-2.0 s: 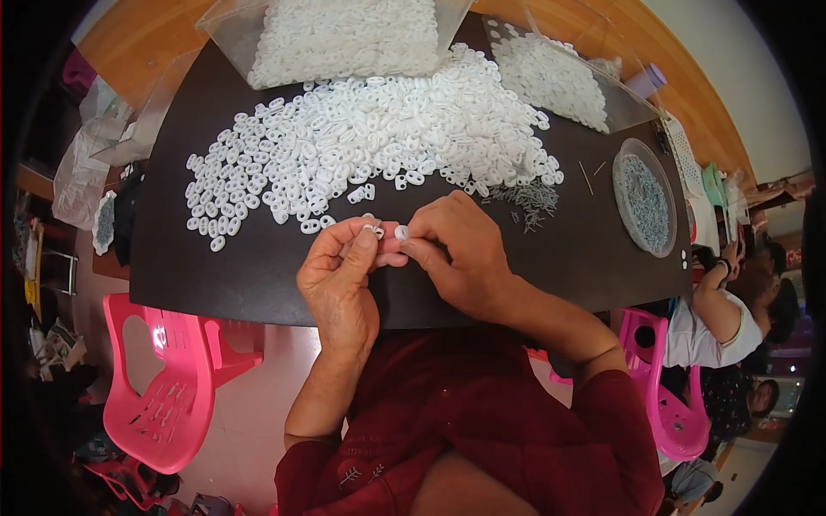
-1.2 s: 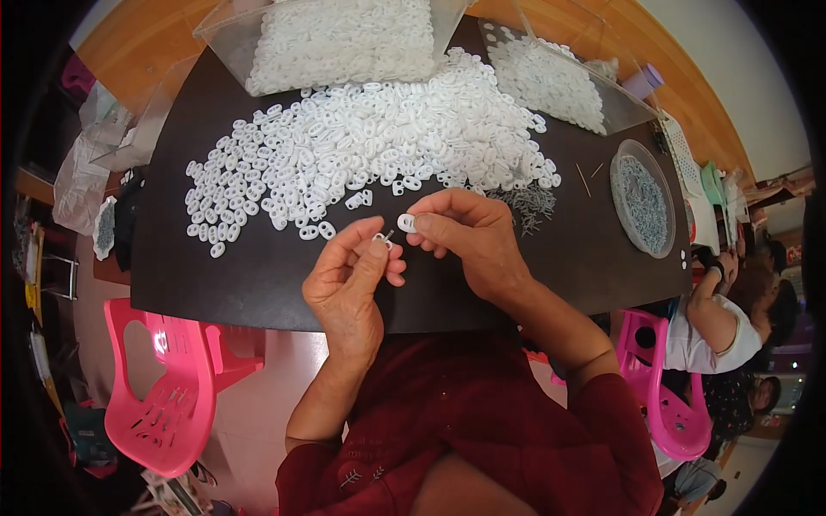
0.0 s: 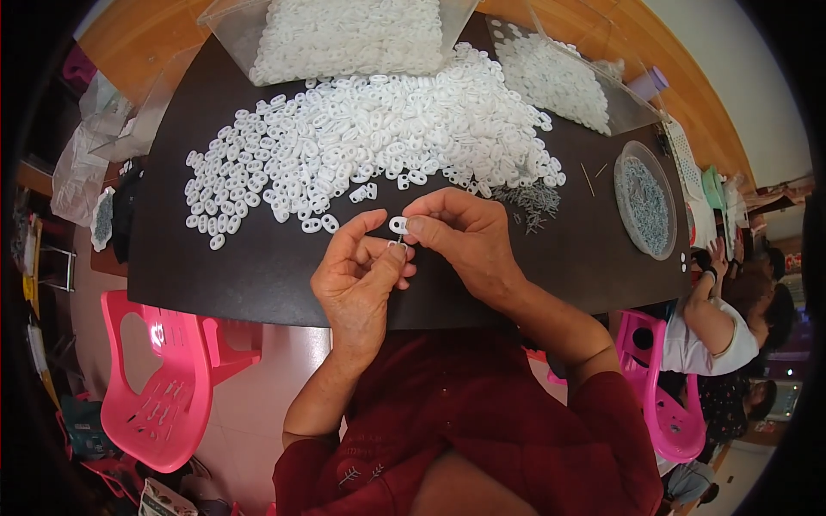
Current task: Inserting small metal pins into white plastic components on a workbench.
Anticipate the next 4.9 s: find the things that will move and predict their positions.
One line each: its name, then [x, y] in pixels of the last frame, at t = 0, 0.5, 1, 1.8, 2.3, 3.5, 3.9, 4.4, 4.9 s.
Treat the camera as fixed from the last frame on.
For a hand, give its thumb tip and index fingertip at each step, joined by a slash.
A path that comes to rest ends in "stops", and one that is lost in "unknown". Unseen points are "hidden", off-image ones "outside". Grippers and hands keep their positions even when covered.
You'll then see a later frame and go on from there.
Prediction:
white plastic two-hole insert: [396, 245] [398, 245] [400, 246] [401, 255] [399, 256] [403, 268] [406, 265] [410, 287] hidden
white oval plastic shell: [399, 224] [398, 234] [397, 233] [399, 243] [398, 249] [402, 262] [407, 258] [410, 279] [427, 287]
left hand: [397, 246]/[383, 214] [398, 243]/[393, 217] [392, 242]/[389, 215] [385, 253]/[386, 232] [381, 252]/[384, 238] [383, 271]/[388, 249] [386, 264]/[396, 247] [385, 293]/[395, 269] [400, 295]/[410, 275]
right hand: [415, 223]/[409, 216] [413, 236]/[406, 229] [408, 262]/[409, 231] [403, 263]/[406, 237] [402, 265]/[404, 241] [401, 273]/[412, 248] [406, 269]/[414, 249] [405, 293]/[421, 265] [419, 296]/[434, 271]

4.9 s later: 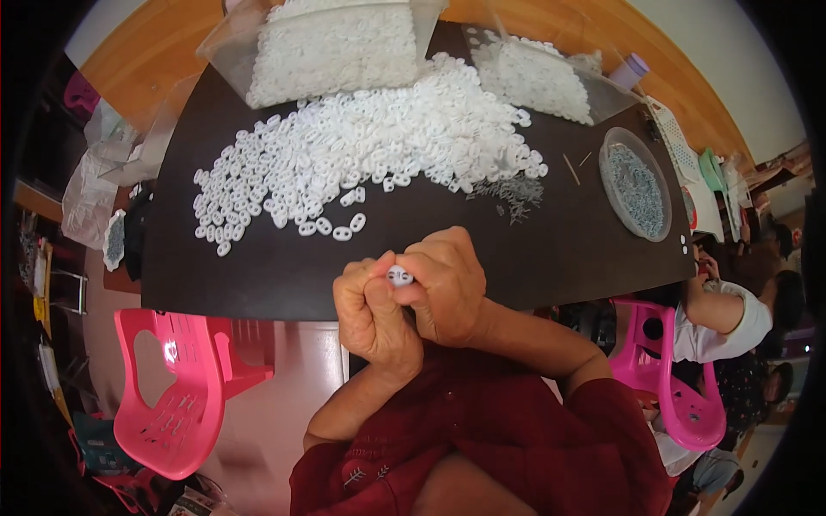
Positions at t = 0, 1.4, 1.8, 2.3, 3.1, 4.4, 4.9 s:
left hand: [376, 284]/[386, 267] [387, 211]/[379, 206] [407, 207]/[402, 205] [376, 207]/[391, 178] [367, 234]/[365, 222] [411, 258]/[410, 257] [410, 261]/[410, 259]
right hand: [393, 284]/[404, 259] [489, 132]/[482, 121] [461, 174]/[451, 167] [441, 210]/[438, 201] [404, 219]/[410, 217] [471, 200]/[468, 192] [457, 214]/[449, 204]

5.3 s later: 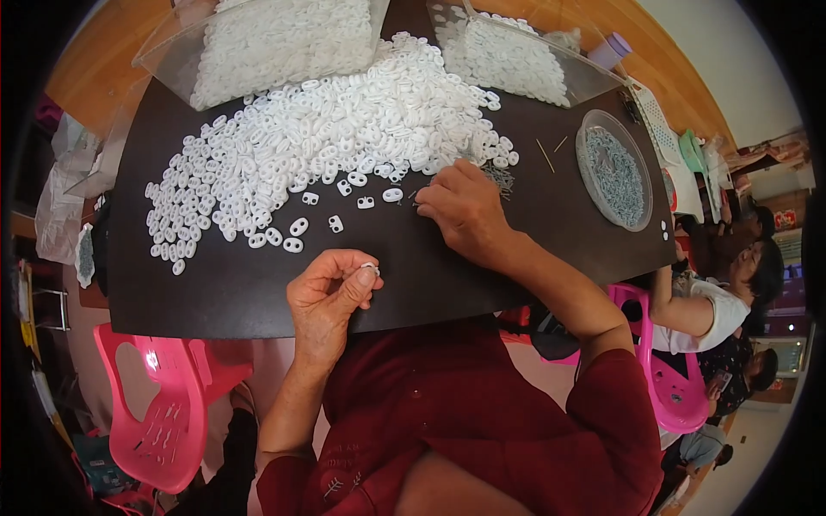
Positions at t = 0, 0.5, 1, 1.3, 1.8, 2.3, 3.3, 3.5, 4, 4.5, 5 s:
white plastic two-hole insert: [370, 266] [370, 262] [364, 246] [356, 221] [362, 217] [355, 207] [359, 229] [358, 228] [360, 242] [306, 255] [302, 257]
small metal spring pin: hidden [408, 198] [392, 213] [382, 223] [376, 230] [372, 217] hidden hidden hidden hidden hidden
small metal spring pin: hidden hidden hidden hidden hidden hidden [369, 231] [367, 230] [341, 239] [315, 249] [310, 251]
left hand: [370, 266]/[371, 263] [369, 262]/[371, 259] [365, 246]/[367, 242] [359, 222]/[360, 219] [366, 218]/[358, 214] [355, 209]/[349, 206] [357, 229]/[362, 225] [357, 229]/[362, 225] [361, 243]/[362, 235] [305, 257]/[304, 239] [298, 258]/[299, 242]
right hand: [428, 206]/[426, 199] [420, 196]/[423, 192] [406, 200]/[397, 176] [392, 221]/[386, 186] [384, 233]/[381, 194] [410, 205]/[406, 181] [379, 230]/[374, 199] [377, 230]/[373, 202] [371, 240]/[374, 227] [407, 195]/[401, 183] [405, 196]/[397, 186]

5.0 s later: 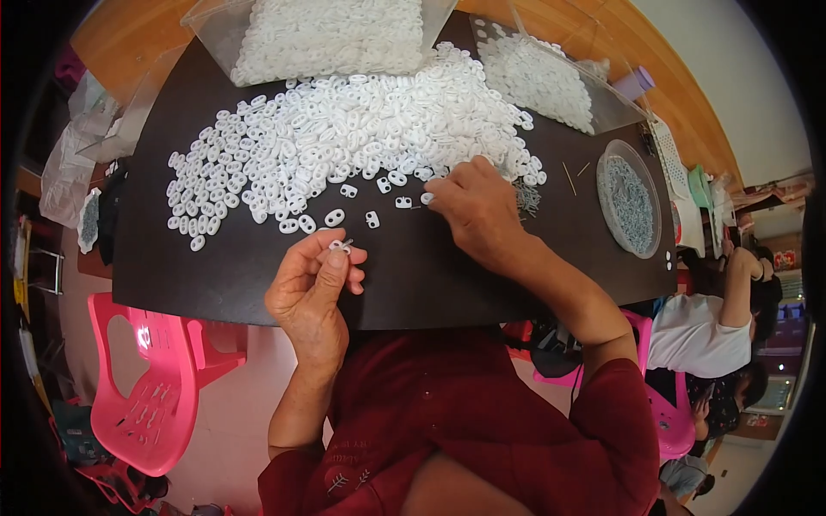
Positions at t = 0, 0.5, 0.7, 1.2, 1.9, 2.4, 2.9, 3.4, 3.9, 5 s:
white plastic two-hole insert: [339, 246] [361, 241] [367, 239] [385, 227] [394, 237] [391, 239] [391, 240] [394, 238] [401, 241] [407, 256]
white oval plastic shell: [427, 199] [430, 195] [435, 195] [429, 205] [418, 222] [414, 225] [405, 226] [400, 230] [401, 232] [407, 244]
small metal spring pin: [348, 241] [371, 236] [376, 234] [394, 224] [403, 231] [400, 233] [397, 235] hidden hidden hidden
left hand: [336, 247]/[337, 232] [361, 242]/[361, 227] [365, 240]/[365, 226] [386, 230]/[385, 212] [392, 235]/[392, 222] [391, 242]/[389, 227] [390, 241]/[389, 229] [395, 238]/[392, 219] [397, 239]/[395, 215] [396, 252]/[393, 228]
right hand: [441, 201]/[435, 190] [438, 203]/[432, 187] [438, 205]/[436, 186] [419, 219]/[417, 208] [421, 220]/[404, 214] [423, 224]/[409, 213] [417, 227]/[404, 213] [414, 231]/[408, 223] [418, 244]/[408, 224] [409, 269]/[413, 231]

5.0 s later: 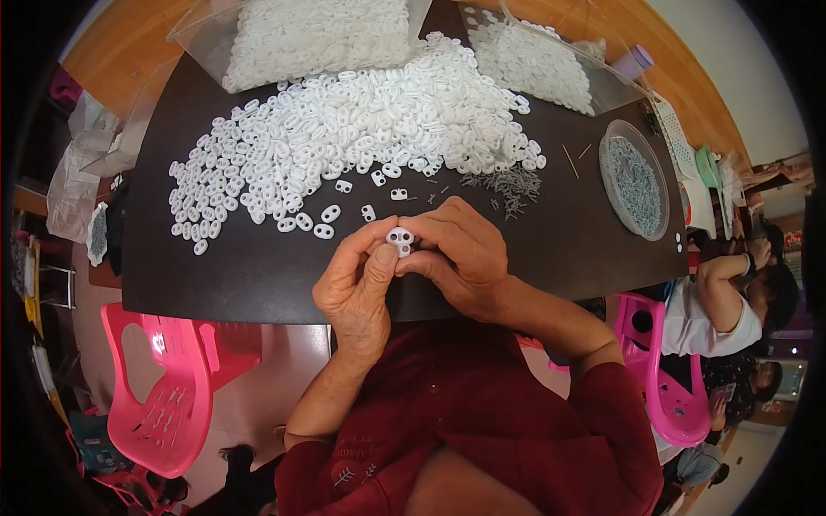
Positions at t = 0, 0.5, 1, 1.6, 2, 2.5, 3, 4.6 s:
white plastic two-hole insert: [401, 249] [395, 255] [391, 263] [385, 276] [386, 266] [385, 253] [384, 241] [382, 241]
white oval plastic shell: [400, 236] [393, 245] [389, 253] [383, 267] [381, 249] hidden hidden [388, 220]
left hand: [389, 245]/[386, 221] [377, 255]/[376, 238] [369, 264]/[375, 243] [365, 281]/[372, 259] [375, 258]/[371, 236] [392, 255]/[375, 227] [390, 247]/[363, 216] [377, 241]/[363, 216]
right hand: [404, 262]/[404, 223] [395, 267]/[398, 232] [388, 278]/[397, 240] [381, 284]/[390, 251] [392, 253]/[391, 242] [396, 240]/[398, 238] [394, 228]/[395, 236] [394, 208]/[387, 213]

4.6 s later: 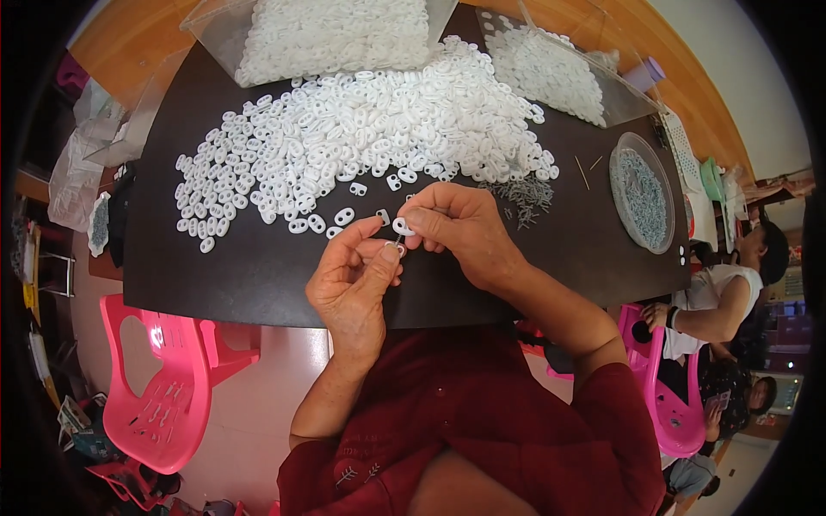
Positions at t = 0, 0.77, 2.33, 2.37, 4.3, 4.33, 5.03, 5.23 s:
white oval plastic shell: [403, 226] [399, 228] [399, 239] [399, 240] [394, 246] stops
right hand: [410, 214]/[402, 218] [410, 220]/[405, 219] [404, 259]/[400, 224] [405, 259]/[400, 224] [401, 265]/[399, 232] stops

